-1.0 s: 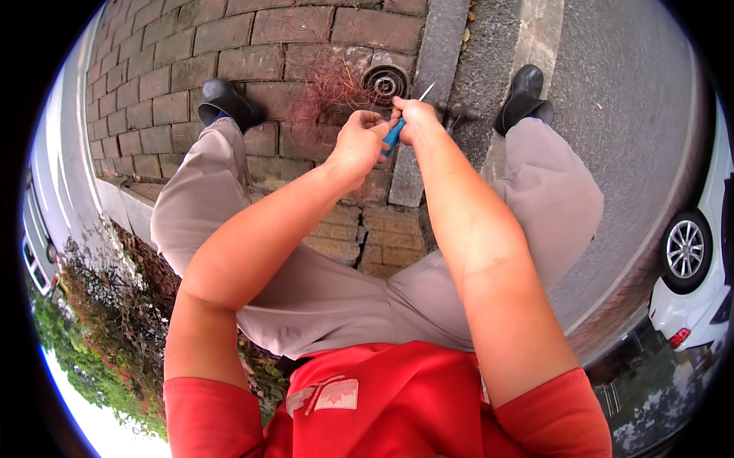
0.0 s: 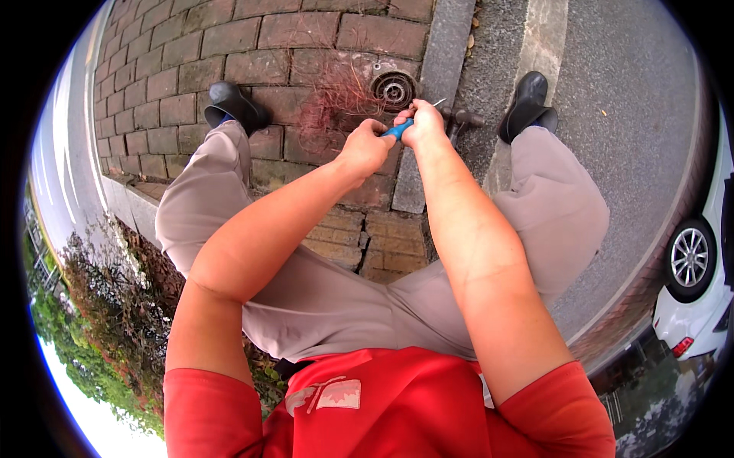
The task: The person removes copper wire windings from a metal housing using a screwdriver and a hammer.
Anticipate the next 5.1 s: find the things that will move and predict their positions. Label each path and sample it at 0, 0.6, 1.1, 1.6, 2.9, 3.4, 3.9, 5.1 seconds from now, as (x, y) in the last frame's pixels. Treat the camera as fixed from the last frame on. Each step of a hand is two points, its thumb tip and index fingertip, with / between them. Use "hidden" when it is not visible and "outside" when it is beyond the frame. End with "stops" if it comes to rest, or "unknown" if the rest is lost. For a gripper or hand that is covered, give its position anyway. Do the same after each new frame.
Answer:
blue-handled screwdriver: (409, 124) (431, 147) (427, 137) (429, 133) (450, 130) (450, 132) (448, 134) (432, 132)
left hand: (393, 137)/(385, 133) (370, 107)/(371, 110) (405, 116)/(410, 109) (390, 117)/(399, 104) (394, 102)/(390, 97) (391, 103)/(389, 96) (394, 105)/(390, 100) (396, 117)/(397, 112)
right hand: (416, 99)/(412, 104) (429, 112)/(425, 122) (422, 119)/(422, 132) (421, 105)/(417, 123) (414, 114)/(431, 122) (413, 115)/(430, 120) (419, 112)/(431, 121) (408, 99)/(417, 113)

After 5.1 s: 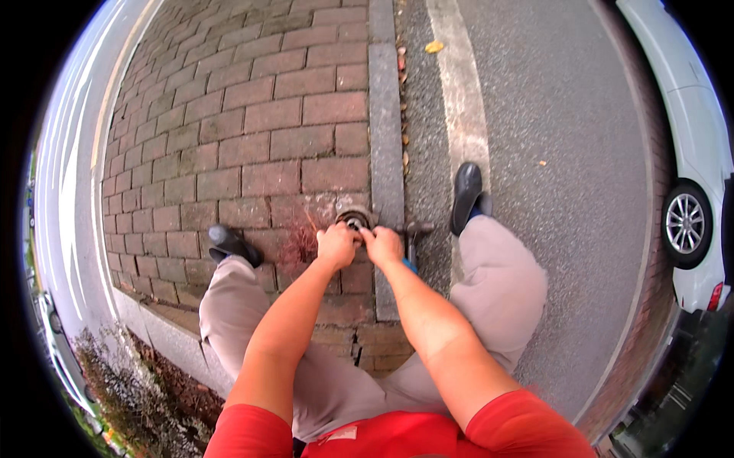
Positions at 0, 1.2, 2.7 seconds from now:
blue-handled screwdriver: (390, 250) (382, 262) (393, 308)
left hand: (358, 245)/(359, 240) (363, 238)/(350, 223) (357, 259)/(337, 214)
right hand: (364, 228)/(376, 237) (354, 240)/(370, 250) (367, 293)/(384, 307)

